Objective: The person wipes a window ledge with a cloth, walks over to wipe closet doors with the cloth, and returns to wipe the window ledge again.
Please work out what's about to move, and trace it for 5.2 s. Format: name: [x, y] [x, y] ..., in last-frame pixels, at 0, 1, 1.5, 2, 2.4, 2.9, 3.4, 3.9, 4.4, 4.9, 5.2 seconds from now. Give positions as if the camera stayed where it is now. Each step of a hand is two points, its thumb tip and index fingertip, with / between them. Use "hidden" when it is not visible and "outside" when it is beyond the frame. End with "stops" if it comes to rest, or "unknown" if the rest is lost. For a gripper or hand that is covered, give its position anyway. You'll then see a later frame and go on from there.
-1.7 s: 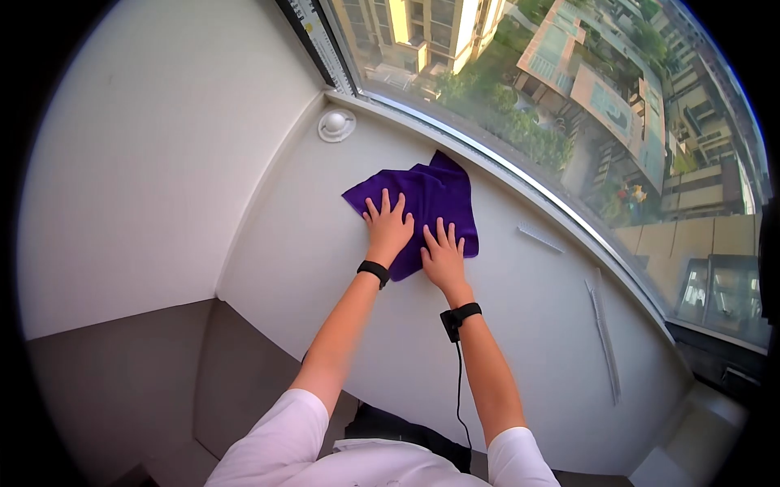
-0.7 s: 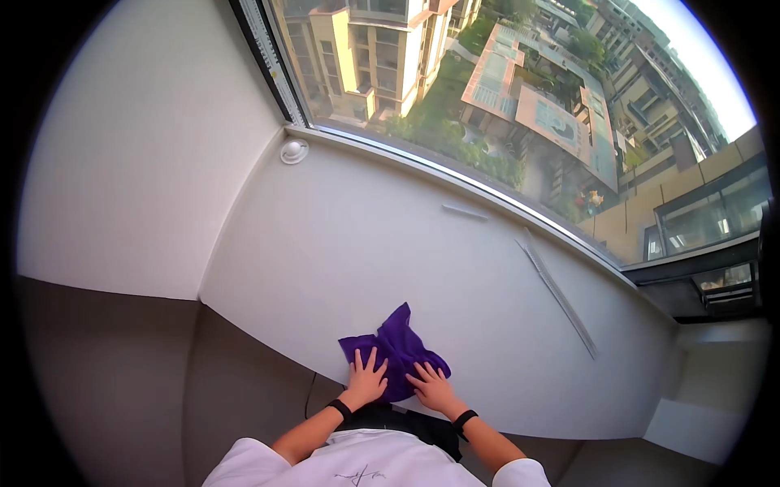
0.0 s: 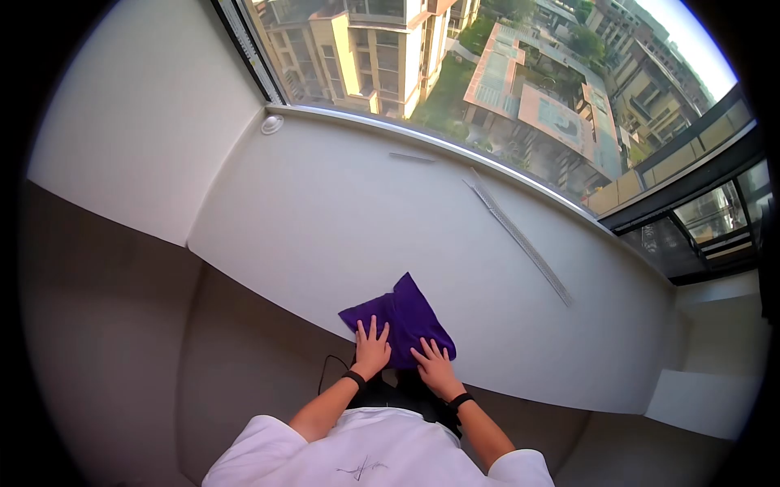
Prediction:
purple cloth: [402, 321] [289, 287] [271, 284] [277, 294] [239, 265] [268, 298] [161, 380] [181, 443] outside outside outside
left hand: [387, 344]/[386, 323] [268, 292]/[254, 291] [250, 290]/[258, 284] [278, 302]/[291, 295] [224, 270]/[228, 265] [268, 305]/[275, 294] [166, 401]/[177, 408] [190, 462]/[177, 460] outside outside outside
right hand: [419, 366]/[411, 349] [308, 321]/[294, 307] [291, 310]/[275, 301] [286, 314]/[271, 307] [255, 279]/[246, 266] [277, 309]/[265, 301] [187, 372]/[187, 380] [199, 443]/[195, 444] [209, 482]/[210, 485] outside outside

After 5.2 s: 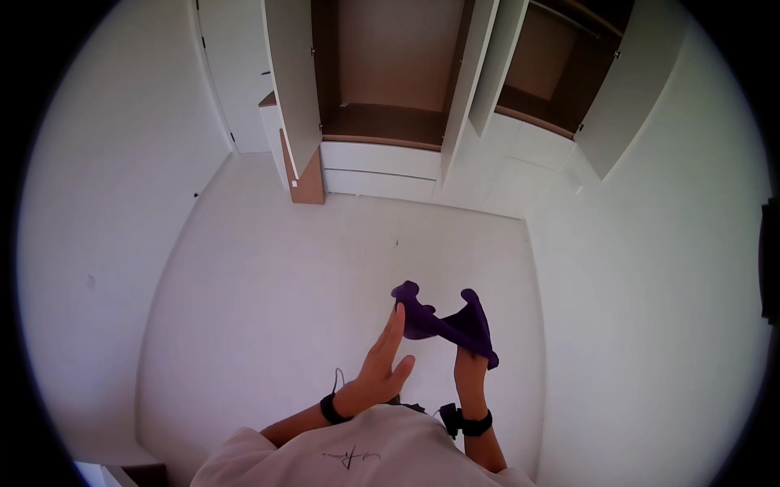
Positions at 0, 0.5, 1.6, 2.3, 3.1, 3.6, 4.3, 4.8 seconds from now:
purple cloth: [446, 326] [440, 185] [485, 54] [486, 59] [472, 44] [483, 29] [476, 26] [482, 29]
tall white closet door: [469, 79] [469, 79] [469, 79] [506, 40] [495, 39] [482, 35] [482, 18] [469, 28]
left hand: [410, 356]/[396, 307] [421, 195]/[405, 164] [479, 50]/[477, 39] [483, 61]/[486, 49] [473, 44]/[475, 33] [486, 27]/[486, 12] [481, 23]/[481, 8] [488, 18]/[484, 2]
right hand: [461, 334]/[465, 314] [455, 197]/[454, 185] [486, 51]/[484, 51] [481, 72]/[491, 72] [469, 53]/[472, 47] [486, 35]/[484, 17] [477, 33]/[478, 27] [447, 9]/[452, 3]

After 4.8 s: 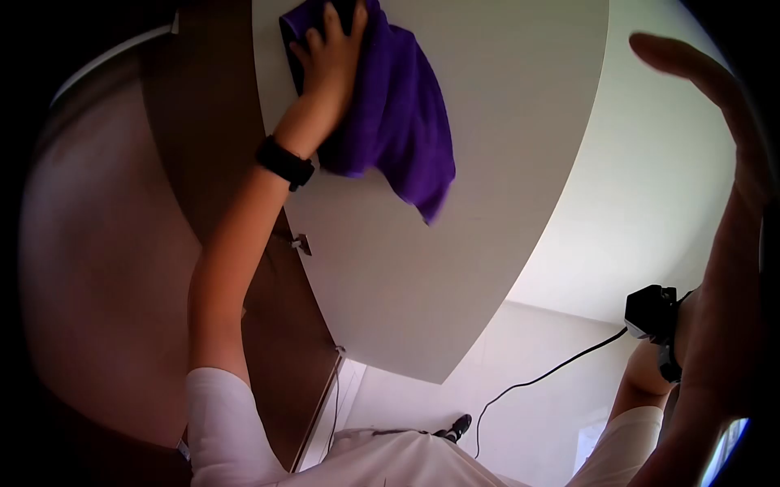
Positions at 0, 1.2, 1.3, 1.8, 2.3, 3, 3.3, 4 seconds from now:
purple cloth: [384, 103] [240, 212] [224, 223] [245, 223] [144, 199] [185, 219] [227, 327] [309, 399]
tall white closet door: [445, 134] [331, 192] [320, 223] [126, 171] [126, 223] [225, 256] [280, 333] [330, 328]
left hand: [382, 51]/outside [243, 133]/[177, 58] [228, 135]/[154, 59] unknown

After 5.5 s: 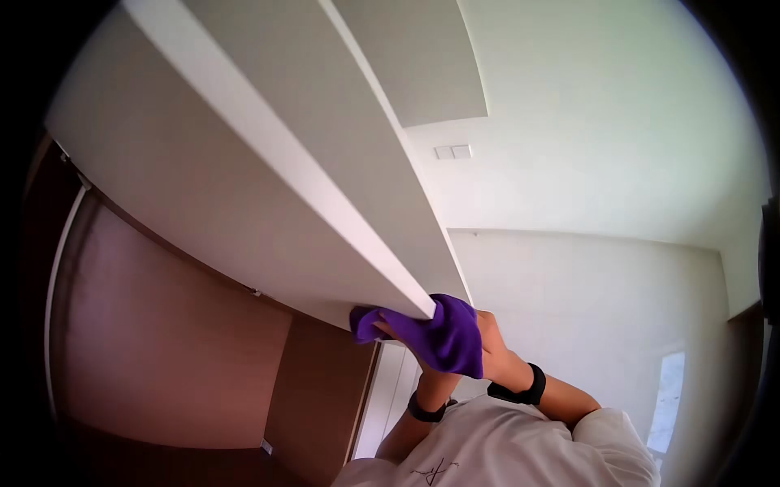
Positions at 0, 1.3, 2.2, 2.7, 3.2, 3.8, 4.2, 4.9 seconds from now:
purple cloth: [433, 335] [296, 471] hidden hidden [31, 270] [38, 294] hidden [60, 349]
tall white closet door: [219, 183] [110, 364] [102, 433] [95, 370] [92, 338] [81, 325] [86, 330] [86, 342]
left hand: [467, 317]/[388, 312] outside/[302, 485] unknown
right hand: [440, 332]/[429, 301] [302, 469]/[274, 466] unknown

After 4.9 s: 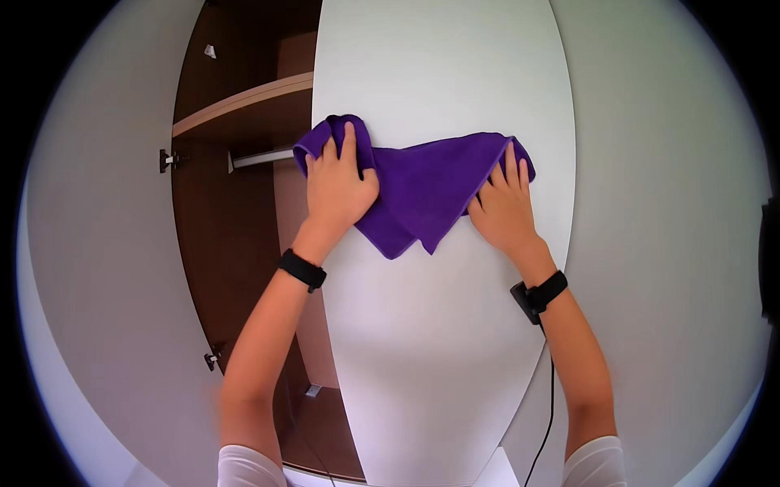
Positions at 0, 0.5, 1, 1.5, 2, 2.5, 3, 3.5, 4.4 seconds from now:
purple cloth: [412, 185] [459, 168] [471, 210] [428, 207] [387, 270] [395, 335] [373, 362] [381, 297] [477, 371]
tall white closet door: [441, 225] [443, 224] [443, 211] [445, 208] [445, 201] [446, 202] [451, 219] [448, 241] [445, 228]
left hand: [363, 167]/[345, 124] [427, 144]/[399, 103] [445, 190]/[438, 142] [389, 189]/[370, 144] [343, 255]/[334, 213] [359, 322]/[342, 286] [371, 357]/[338, 326] [379, 310]/[354, 273] [453, 387]/[443, 358]
right hand: [467, 191]/[470, 160] [515, 173]/[523, 147] [516, 226]/[519, 195] [491, 220]/[495, 187] [438, 282]/[438, 253] [434, 339]/[436, 312] [395, 374]/[401, 349] [397, 313]/[398, 282] [476, 361]/[506, 341]

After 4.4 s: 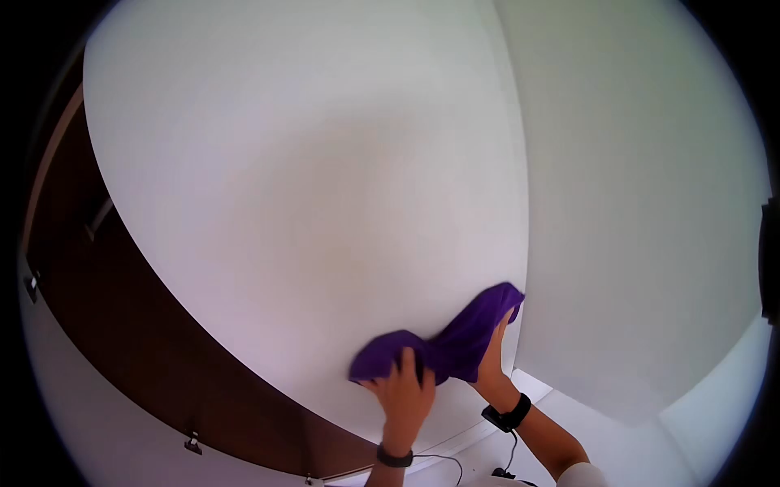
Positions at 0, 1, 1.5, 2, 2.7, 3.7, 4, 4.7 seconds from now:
purple cloth: [444, 346] [369, 417] [402, 384] [473, 357] [523, 285] [481, 354] [438, 427] [370, 452]
tall white closet door: [335, 183] [346, 250] [368, 236] [362, 228] [321, 190] [217, 320] stops
short white closet door: [634, 201] [634, 201] [634, 201] [634, 201] [571, 145] [405, 267] [319, 308] [34, 222]
left hand: [425, 371]/[398, 343] [354, 410]/[316, 392] [364, 402]/[322, 372] [454, 400]/[448, 370] [459, 304]/[431, 268] [400, 401]/[415, 388] [394, 450]/[414, 447] [287, 469]/[271, 468]
right hand: [439, 339]/[464, 301] [374, 422]/[369, 400] [428, 384]/[436, 356] [497, 345]/[508, 322] [523, 293]/[544, 267] [519, 334]/[546, 314] [493, 399]/[494, 389] [426, 432]/[428, 410]

